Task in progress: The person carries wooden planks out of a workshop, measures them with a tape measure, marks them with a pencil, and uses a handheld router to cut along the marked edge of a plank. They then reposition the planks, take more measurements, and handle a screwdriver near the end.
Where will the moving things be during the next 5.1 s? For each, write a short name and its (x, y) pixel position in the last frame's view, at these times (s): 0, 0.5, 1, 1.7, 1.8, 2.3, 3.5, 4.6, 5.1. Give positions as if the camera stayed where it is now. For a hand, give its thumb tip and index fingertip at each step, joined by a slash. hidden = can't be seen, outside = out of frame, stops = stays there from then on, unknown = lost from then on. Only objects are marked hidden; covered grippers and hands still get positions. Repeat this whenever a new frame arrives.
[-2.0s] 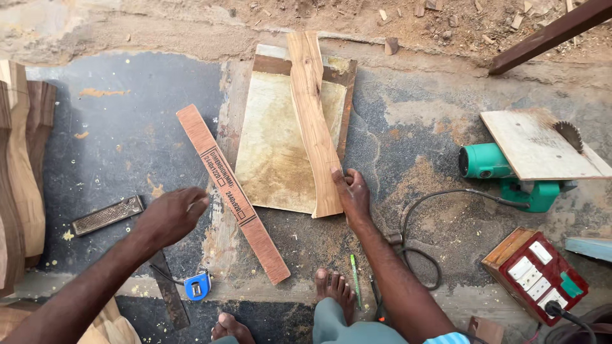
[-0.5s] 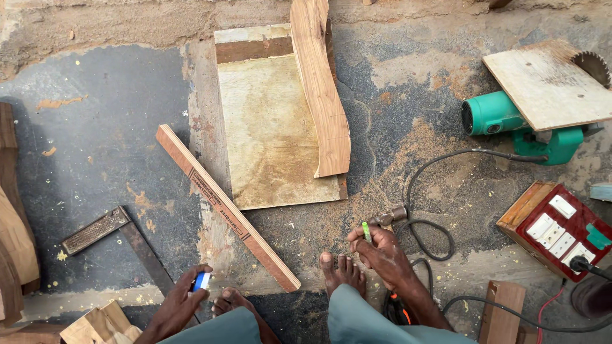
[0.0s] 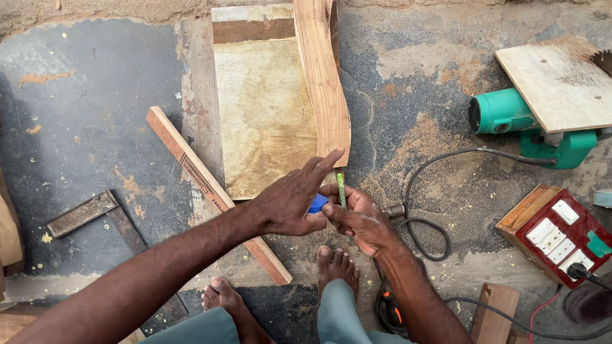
blue and white tape measure: (318, 204) (305, 131) (306, 126) (306, 126) (306, 127) (305, 126) (305, 125) (304, 109) (303, 108)
green pencil: (341, 191) (411, 128) (408, 132) (406, 131) (406, 132) (394, 127) (384, 134) (395, 146) (374, 119)
left hand: (324, 220)/(340, 148) (318, 132)/(309, 131) (316, 130)/(308, 128) (316, 130)/(309, 127) (316, 130)/(309, 128) (316, 129)/(310, 129) (319, 126)/(314, 126) (316, 112)/(310, 113) (317, 110)/(311, 112)
right hand: (329, 208)/(324, 198) (399, 118)/(401, 113) (397, 119)/(400, 115) (395, 118)/(397, 114) (394, 119)/(396, 114) (396, 120)/(381, 131) (361, 132)/(361, 124) (371, 141)/(370, 134) (351, 117)/(350, 110)

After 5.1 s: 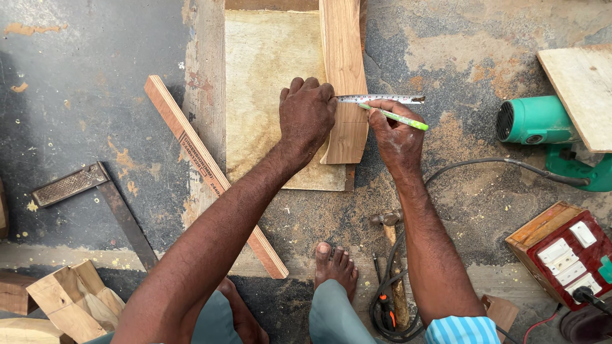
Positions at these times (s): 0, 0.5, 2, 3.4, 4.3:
printed reddish plywood strip: (215, 178) (215, 178) (336, 130) (330, 144) (327, 150)
blue and white tape measure: (323, 99) (324, 99) (128, 178) stops
left hand: (334, 99)/(328, 101) (335, 99)/(329, 99) (339, 103)/(329, 74) (338, 170)/(336, 85) (330, 181)/(332, 95)
right hand: (370, 112)/(369, 104) (371, 112)/(369, 104) (311, 213)/(347, 178) (337, 205)/(350, 186) (336, 197)/(336, 192)

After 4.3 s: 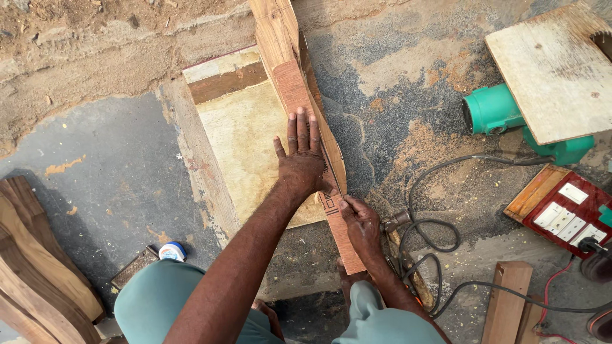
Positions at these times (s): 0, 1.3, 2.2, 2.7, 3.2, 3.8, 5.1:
printed reddish plywood strip: (320, 169) (329, 160) (331, 158) (330, 160) (329, 163) (329, 158) (327, 158)
green power saw with wooden base: (531, 108) (440, 154) (401, 175) (399, 164) (386, 123) (460, 71) (402, 171)
left hand: (333, 193)/(310, 117) (339, 177)/(320, 101) (344, 177)/(323, 103) (345, 179)/(323, 106) (342, 179)/(323, 109) (342, 180)/(323, 104) (344, 178)/(322, 104)
right hand: (342, 204)/(342, 196) (449, 166)/(465, 133) (404, 202)/(419, 168) (401, 191)/(417, 156) (387, 145)/(404, 109) (482, 74)/(511, 30) (403, 196)/(421, 165)

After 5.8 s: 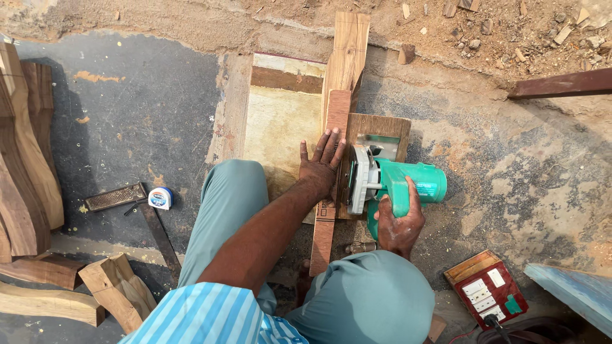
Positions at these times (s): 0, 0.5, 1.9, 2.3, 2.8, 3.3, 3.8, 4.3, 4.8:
green power saw with wooden base: (387, 180) (444, 130) (510, 189) (460, 191) (380, 224) (381, 220) (388, 177) (469, 151) (474, 189)
left hand: (333, 205)/(341, 140) (328, 204)/(341, 136) (326, 201)/(338, 128) (331, 203)/(343, 133) (329, 208)/(338, 141) (332, 210)/(340, 145) (332, 208)/(342, 143) (337, 203)/(351, 133) (334, 201)/(345, 129)
right hand: (383, 198)/(405, 177) (452, 140)/(480, 122) (529, 213)/(516, 203) (488, 205)/(509, 185) (374, 246)/(398, 227) (374, 241)/(400, 223) (385, 190)/(409, 169) (511, 167)/(511, 159) (509, 217)/(505, 207)

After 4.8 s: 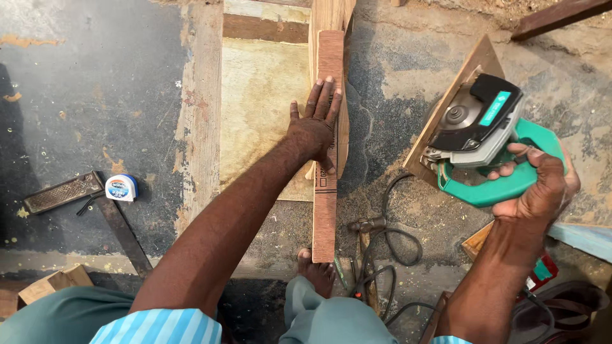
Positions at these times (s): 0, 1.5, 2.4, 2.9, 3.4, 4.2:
printed reddish plywood strip: (327, 149) (320, 156) (326, 163) stops
green power saw with wooden base: (488, 136) (404, 198) (396, 166) (393, 124) (447, 41) (394, 172)
left hand: (331, 174)/(336, 90) (325, 184)/(328, 102) (330, 186)/(334, 108) (332, 187)/(337, 108) (330, 185)/(338, 105) (328, 185)/(334, 110)
right hand: (534, 158)/(526, 150) (385, 236)/(411, 207) (389, 213)/(410, 186) (397, 173)/(418, 147) (453, 86)/(484, 57) (390, 218)/(413, 193)

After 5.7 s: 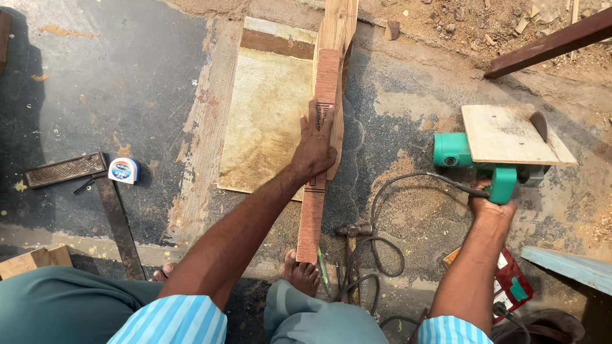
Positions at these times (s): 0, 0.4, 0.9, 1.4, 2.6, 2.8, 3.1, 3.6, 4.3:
curved light wooden plank: (329, 80) (329, 80) (330, 84) (193, 31) (182, 45) (222, 57) (257, 110) (314, 115) (314, 109)
printed reddish plywood strip: (318, 158) (214, 172) (207, 181) (207, 181) (207, 181) (207, 181) (207, 181) (207, 181) (208, 153)
green power saw with wooden base: (491, 155) (483, 169) stops
left hand: (329, 147)/(331, 97) (223, 158)/(204, 121) (223, 105)/(219, 79) (166, 11)/(217, 45) (127, 12)/(202, 52) (179, 33)/(223, 55) (239, 75)/(248, 102) (307, 113)/(295, 103) (206, 124)/(182, 111)
right hand: (511, 179)/(495, 176) (482, 215)/(480, 213) (315, 145)/(351, 138) (240, 211)/(254, 159) (229, 200)/(228, 169) (238, 207)/(251, 156) (254, 214)/(278, 179) (310, 192)/(321, 179) (308, 191)/(322, 179)

